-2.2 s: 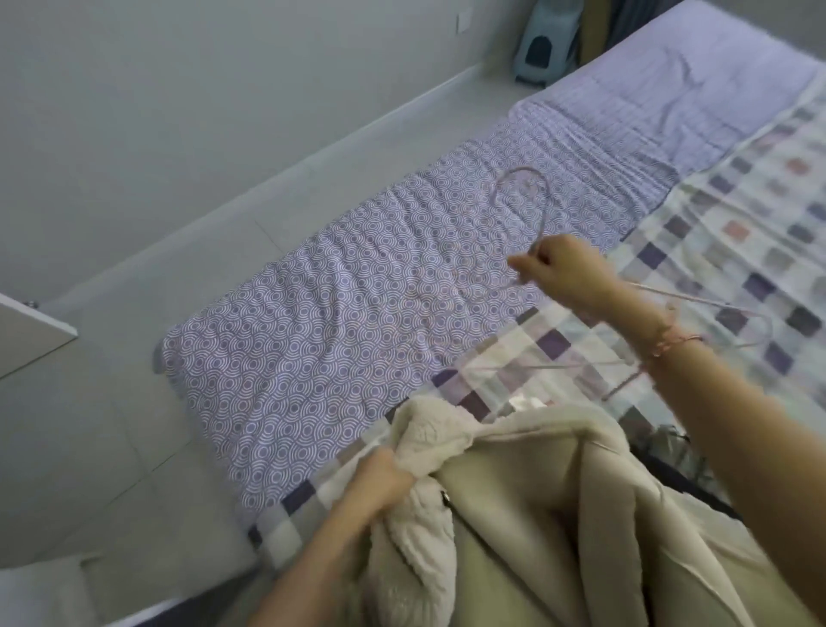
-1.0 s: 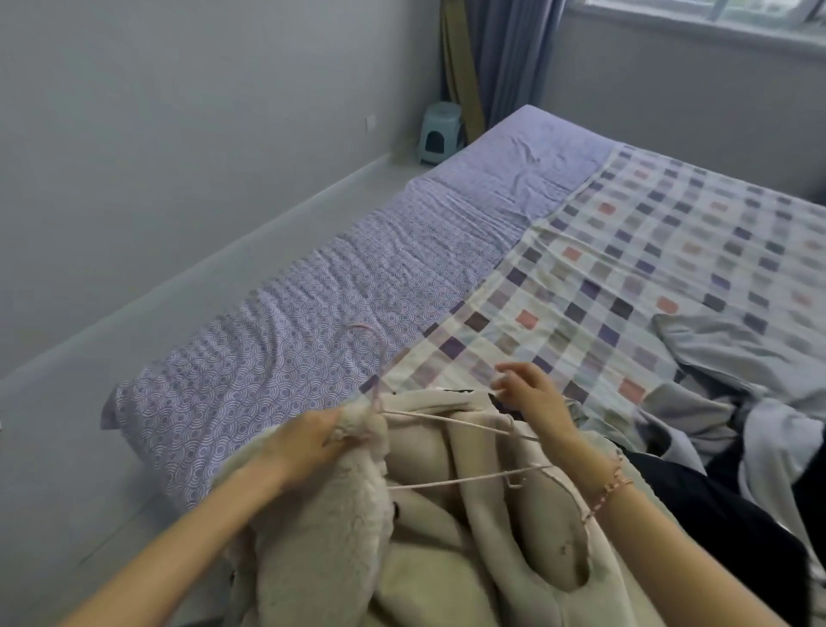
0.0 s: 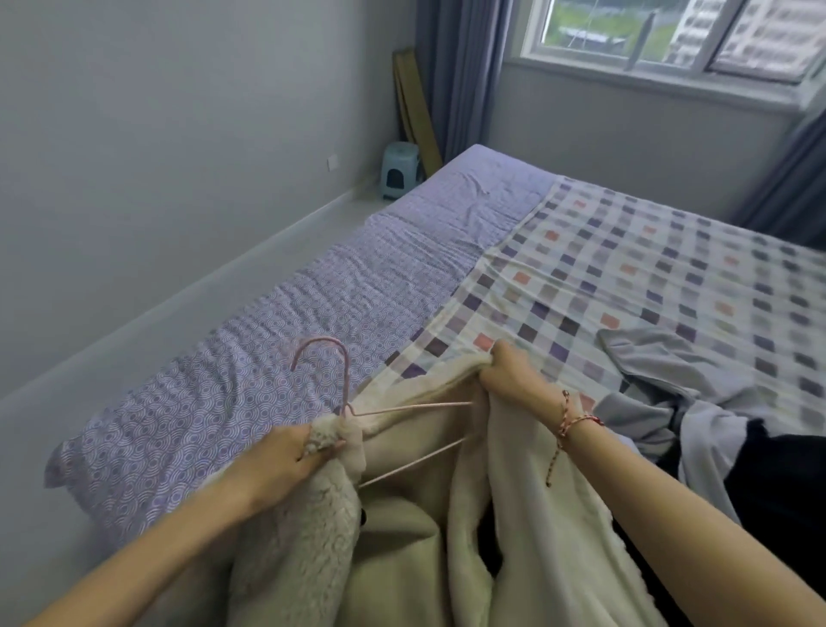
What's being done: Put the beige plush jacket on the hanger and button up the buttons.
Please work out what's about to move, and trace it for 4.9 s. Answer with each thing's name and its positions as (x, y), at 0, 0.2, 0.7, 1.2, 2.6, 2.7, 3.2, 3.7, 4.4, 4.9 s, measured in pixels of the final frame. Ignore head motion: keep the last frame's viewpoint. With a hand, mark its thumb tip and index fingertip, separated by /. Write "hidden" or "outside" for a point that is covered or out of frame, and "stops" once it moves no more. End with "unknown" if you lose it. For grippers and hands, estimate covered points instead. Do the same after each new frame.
beige plush jacket: (407, 517) (419, 535) (389, 559) (332, 553) hidden hidden (466, 500) (472, 496) (468, 506) (473, 491)
pink wire hanger: (364, 420) (369, 417) (372, 351) (252, 198) (570, 204) (596, 167) (511, 352) (492, 393) stops
left hand: (344, 443)/(336, 453) (367, 463)/(344, 465) (364, 440)/(354, 426) (155, 280)/(159, 231) unknown
right hand: (487, 366)/(488, 356) (496, 358)/(494, 345) (603, 211)/(590, 187) (489, 321)/(537, 300) unknown

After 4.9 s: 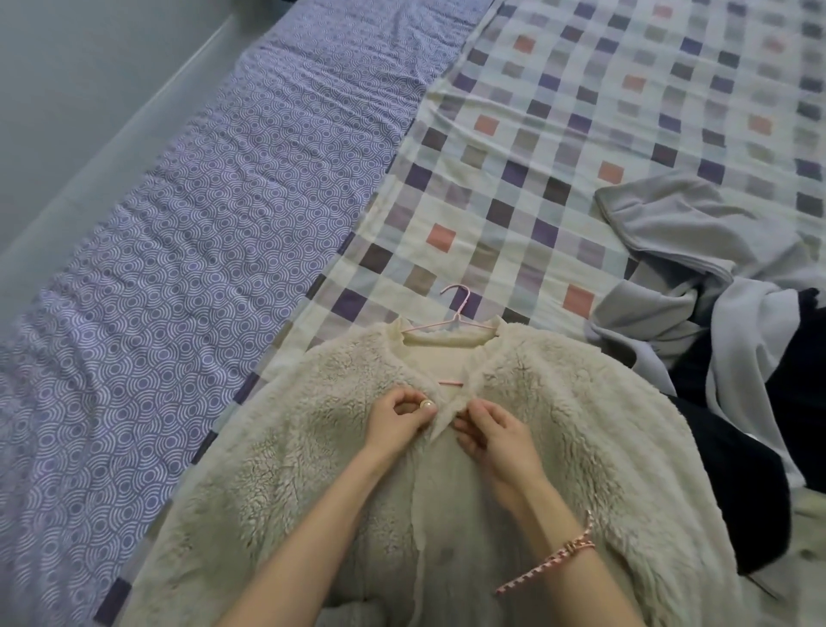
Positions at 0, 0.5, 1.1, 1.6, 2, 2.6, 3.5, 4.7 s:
beige plush jacket: (439, 498) (434, 504) (433, 507) (434, 499) (439, 498) (437, 504) (441, 536) (442, 532)
left hand: (432, 410)/(427, 403) (425, 405)/(427, 406) (421, 403)/(423, 406) (421, 416)/(426, 411) (417, 404)/(423, 423) (428, 409)/(425, 420) (432, 559)/(442, 573) (431, 553)/(443, 539)
right hand: (464, 402)/(456, 404) (438, 429)/(426, 416) (440, 426)/(436, 417) (437, 409)/(422, 421) (443, 417)/(440, 440) (441, 418)/(442, 421) (451, 581)/(446, 555) (452, 561)/(451, 595)

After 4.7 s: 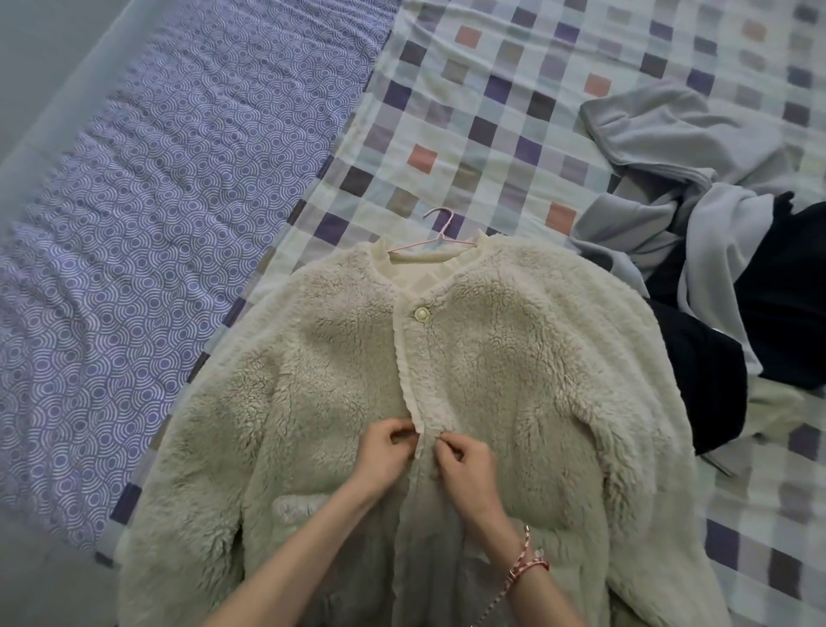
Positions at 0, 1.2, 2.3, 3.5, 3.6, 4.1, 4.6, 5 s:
beige plush jacket: (426, 420) (422, 426) (427, 449) (431, 488) (430, 486) (431, 466) (428, 482) (426, 474)
left hand: (417, 440)/(428, 427) (418, 465)/(414, 454) (414, 549)/(404, 532) (392, 626)/(379, 602) outside/(388, 625) (372, 602)/(371, 587) outside outside
right hand: (436, 443)/(434, 466) (446, 456)/(443, 460) (468, 550)/(456, 546) (463, 594)/(465, 580) outside/(449, 611) outside/(430, 604) outside outside

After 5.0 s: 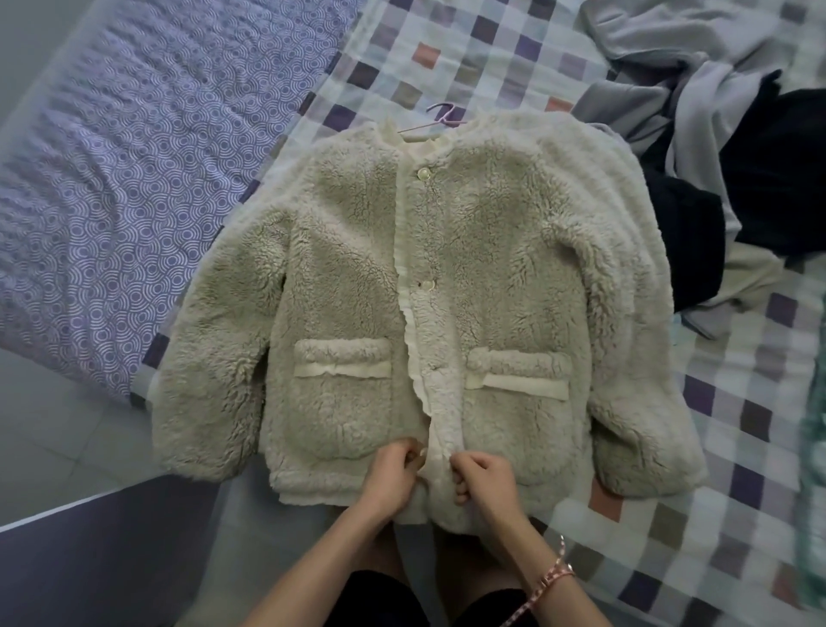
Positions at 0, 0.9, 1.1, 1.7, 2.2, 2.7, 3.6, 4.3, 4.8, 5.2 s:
beige plush jacket: (426, 310) (425, 308) (424, 309) (423, 306) (425, 305) (426, 305) (422, 297) (420, 204) (404, 155) hidden
pink wire hanger: (438, 122) (438, 122) (438, 122) (438, 122) (438, 122) (438, 122) (438, 122) (432, 94) (396, 10) hidden
left hand: (422, 455)/(432, 460) (422, 456)/(421, 465) (421, 458)/(421, 467) (422, 445)/(429, 465) (421, 451)/(426, 459) (427, 462)/(431, 461) (323, 223)/(322, 218) (350, 95)/(358, 95) (320, 20)/(319, 46) unknown
right hand: (450, 456)/(452, 476) (446, 445)/(446, 475) (439, 454)/(434, 468) (428, 456)/(429, 468) (437, 460)/(437, 463) (428, 455)/(439, 451) (473, 228)/(462, 231) (425, 85)/(443, 106) outside/(426, 14) unknown

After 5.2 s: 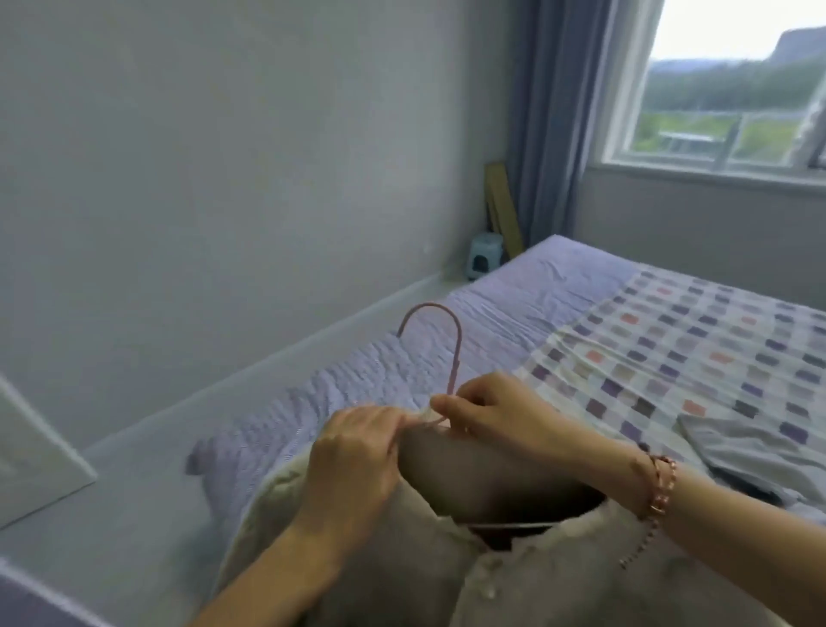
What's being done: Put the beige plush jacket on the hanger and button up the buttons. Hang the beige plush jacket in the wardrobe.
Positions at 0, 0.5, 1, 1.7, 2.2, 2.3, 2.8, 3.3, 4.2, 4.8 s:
beige plush jacket: (478, 556) outside hidden hidden hidden hidden hidden hidden hidden hidden
pink wire hanger: (449, 398) outside hidden hidden hidden hidden hidden hidden hidden hidden
left hand: (409, 437)/(417, 439) outside unknown

